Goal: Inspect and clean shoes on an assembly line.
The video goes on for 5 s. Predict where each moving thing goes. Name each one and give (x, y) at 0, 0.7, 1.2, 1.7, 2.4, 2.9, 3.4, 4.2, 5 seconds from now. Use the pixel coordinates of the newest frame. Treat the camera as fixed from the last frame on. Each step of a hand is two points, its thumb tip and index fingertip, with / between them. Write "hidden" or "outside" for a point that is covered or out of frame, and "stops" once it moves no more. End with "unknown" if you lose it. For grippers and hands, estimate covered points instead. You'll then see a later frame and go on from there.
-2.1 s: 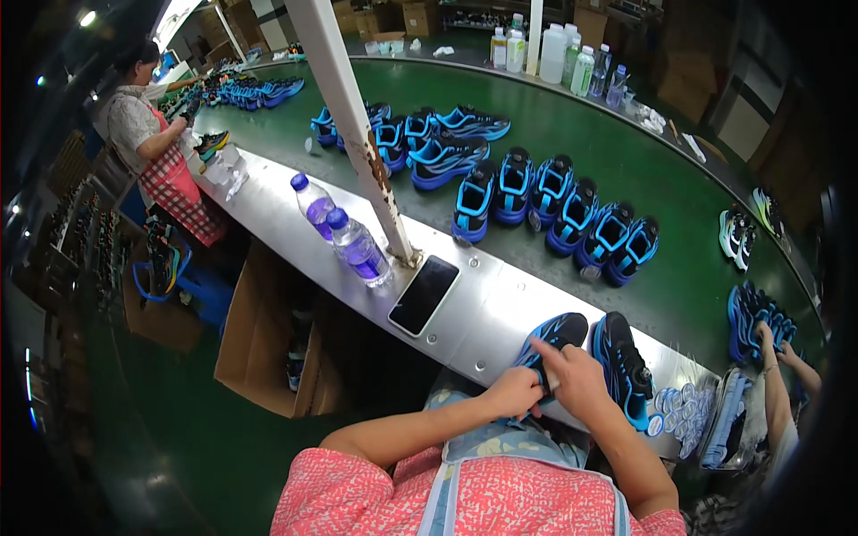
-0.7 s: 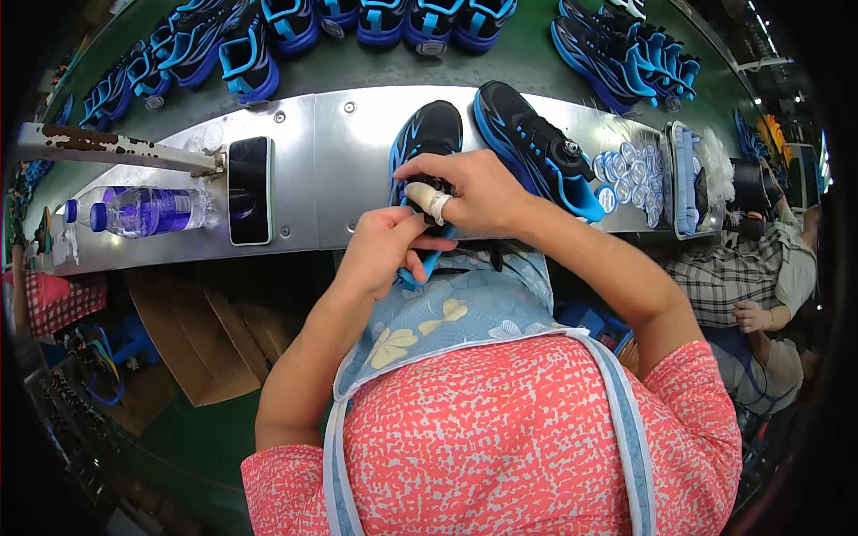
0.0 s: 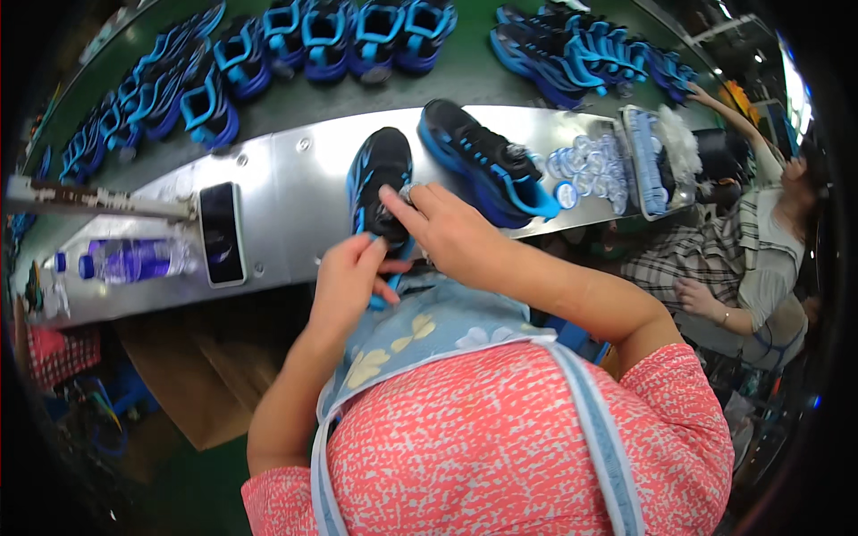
black and blue sneaker: (381, 198) (408, 229) outside outside outside outside outside hidden hidden
black and blue sneaker: (485, 163) (460, 152) outside outside outside outside outside hidden hidden
black and blue sneaker: (536, 67) (536, 67) (533, 76) (518, 88) (350, 192) stops
black and blue sneaker: (539, 38) (539, 38) (532, 32) (548, 43) (427, 205) stops
left hand: (383, 241)/(394, 252) (442, 204)/(434, 194) outside (421, 46)/(417, 16) (336, 257)/(353, 228) (394, 239)/(403, 240) (415, 250)/(418, 264) (432, 250)/(435, 269) (439, 251)/(444, 263)
right hand: (422, 234)/(387, 189) (578, 73)/(581, 51) (566, 81)/(564, 57) (564, 98)/(570, 90) (504, 225)/(492, 195) (445, 232)/(413, 207) (426, 225)/(395, 187) (427, 237)/(396, 192) (438, 234)/(429, 205)

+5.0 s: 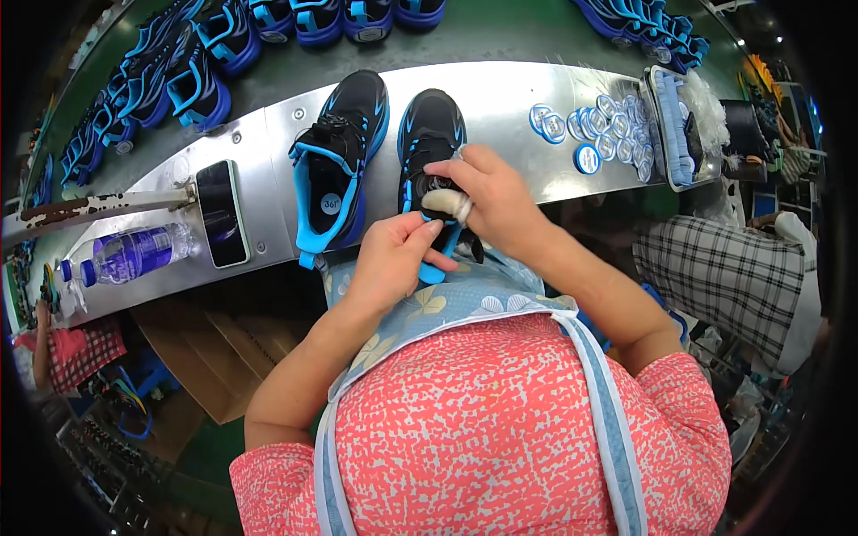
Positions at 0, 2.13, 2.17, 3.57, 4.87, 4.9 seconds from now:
black and blue sneaker: (338, 163) (355, 203) (358, 201) (351, 202) (359, 204) (359, 204)
black and blue sneaker: (432, 174) (452, 135) stops
left hand: (442, 224)/(449, 236) (322, 208)/(325, 198) (324, 204)/(327, 198) (371, 240)/(384, 254) stops
right hand: (441, 205)/(430, 175) (396, 199)/(342, 164) (380, 210)/(327, 182) (368, 223)/(313, 194) (371, 223)/(323, 185) (371, 223)/(320, 184)

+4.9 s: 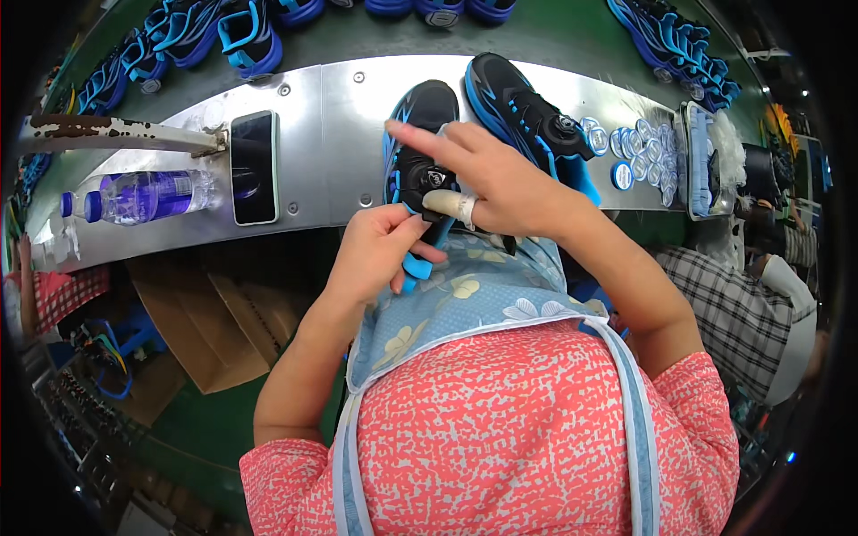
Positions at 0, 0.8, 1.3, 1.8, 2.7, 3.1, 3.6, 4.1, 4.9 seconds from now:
black and blue sneaker: (424, 174) (423, 169) (425, 169) (426, 150) outside stops
black and blue sneaker: (531, 126) (531, 126) (531, 126) (494, 145) outside outside stops
black and blue sneaker: (642, 36) (642, 36) (642, 36) (642, 36) (642, 36) (611, 9) (374, 126) (381, 140) (381, 140)
black and blue sneaker: hidden hidden hidden (662, 29) (662, 29) (661, 64) (482, 137) (458, 152) (478, 167)
left hand: (424, 219)/(433, 232) (439, 216)/(403, 146) (442, 211)/(403, 140) (486, 255)/(495, 204) outside (493, 1)/outside (351, 176)/(339, 140) (445, 219)/(456, 226) (453, 208)/(456, 224)
right hand: (432, 196)/(391, 144) (410, 188)/(390, 161) (436, 198)/(423, 163) (511, 166)/(515, 141) (669, 79)/(673, 55) (632, 44)/(646, 49) (409, 292)/(392, 219) (487, 174)/(436, 144) (462, 191)/(427, 147)

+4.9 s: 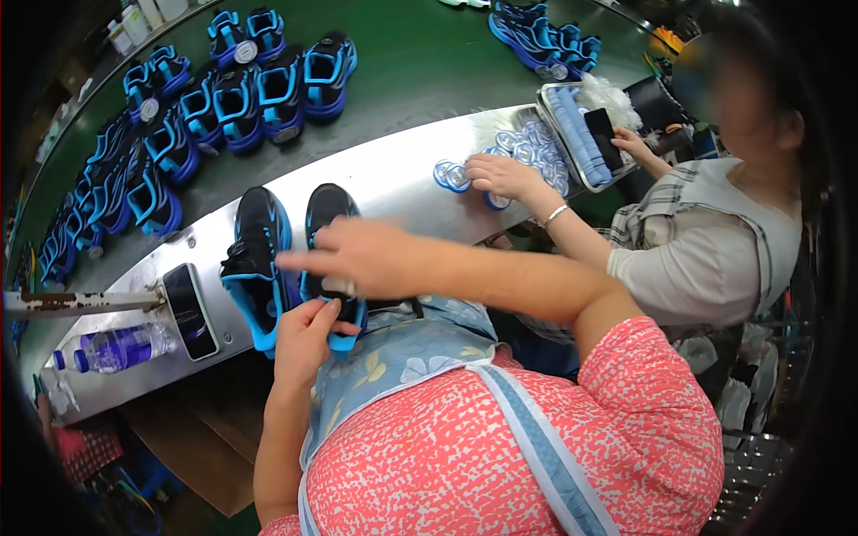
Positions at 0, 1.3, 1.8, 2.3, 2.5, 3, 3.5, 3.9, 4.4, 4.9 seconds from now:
left hand: (333, 300)/(344, 311) (341, 299)/(353, 309) (345, 293)/(356, 305) (337, 292)/(351, 305) (340, 291)/(352, 305) (343, 283)/(353, 304) (241, 310)/(235, 291) (239, 288)/(244, 291) (270, 296)/(280, 298) (272, 300)/(281, 300)
right hand: (327, 285)/(282, 264) (338, 284)/(297, 257) (344, 279)/(331, 255) (320, 282)/(313, 250) (325, 271)/(315, 261) (353, 271)/(322, 247) (313, 219)/(291, 182) (293, 275)/(254, 269) (280, 287)/(255, 262) (259, 293)/(223, 280)

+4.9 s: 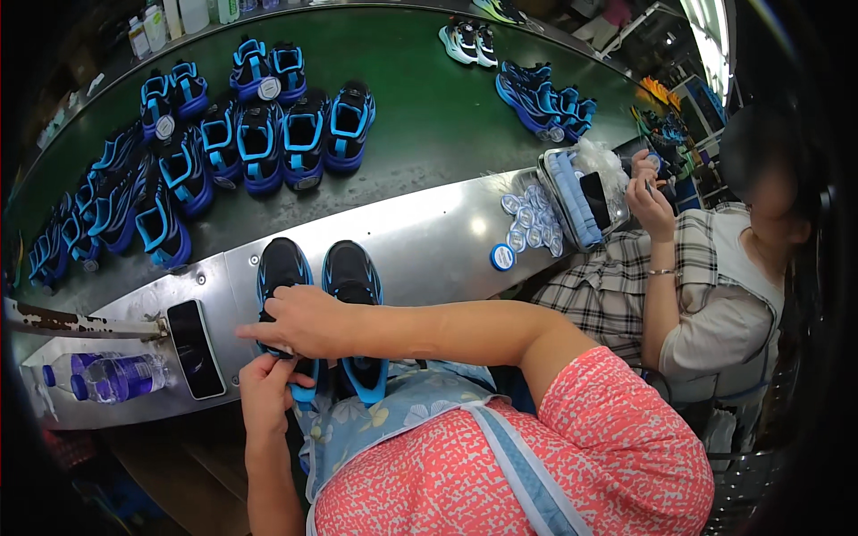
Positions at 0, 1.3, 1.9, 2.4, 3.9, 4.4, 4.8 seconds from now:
black and blue sneaker: (287, 311) (284, 315) (286, 316) (288, 316) (160, 94) (168, 90) (170, 106)
black and blue sneaker: (355, 319) (355, 319) (355, 319) (355, 319) (206, 103) (213, 99) (217, 99)
black and blue sneaker: (527, 105) (527, 105) (527, 105) (527, 105) (527, 105) (527, 105) (513, 116)
left hand: (291, 355)/(299, 356) (307, 346)/(317, 350) (304, 345)/(314, 344) (303, 343)/(312, 341) (176, 106)/(175, 87) (152, 126)/(151, 108) (178, 122)/(183, 96)
right hand: (278, 347)/(240, 329) (294, 331)/(247, 312) (303, 331)/(268, 309) (294, 328)/(288, 309) (372, 124)/(367, 119) (553, 113)/(557, 99) (537, 112)/(544, 114)

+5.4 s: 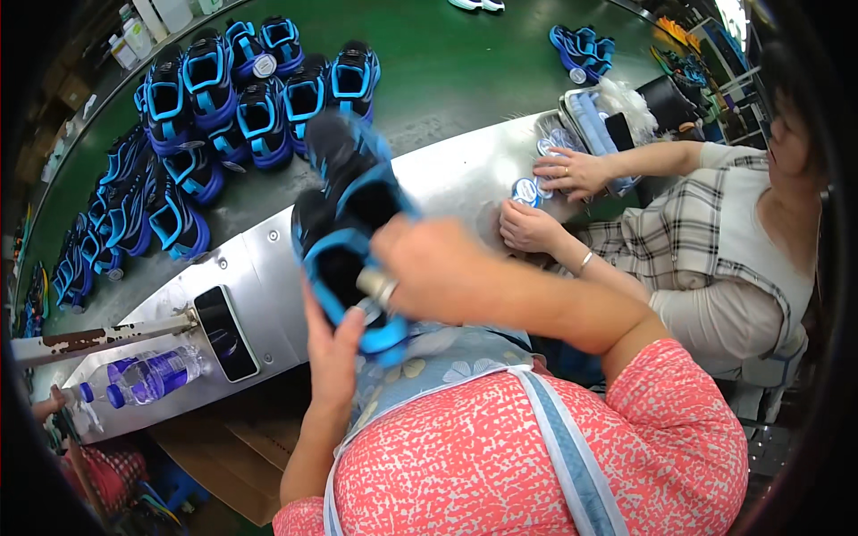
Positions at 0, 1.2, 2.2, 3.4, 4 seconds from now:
black and blue sneaker: (342, 275) (286, 297) stops
black and blue sneaker: (359, 174) (364, 297) (367, 285) (349, 299) (353, 297)
left hand: (357, 307)/(317, 262) (326, 304)/(322, 299) (370, 321)/(381, 331) (375, 321)/(389, 331) (362, 313)/(382, 320)
right hand: (372, 282)/(393, 257) (398, 291)/(351, 284) (367, 308)/(320, 291) (371, 304)/(327, 285) (372, 305)/(361, 286)

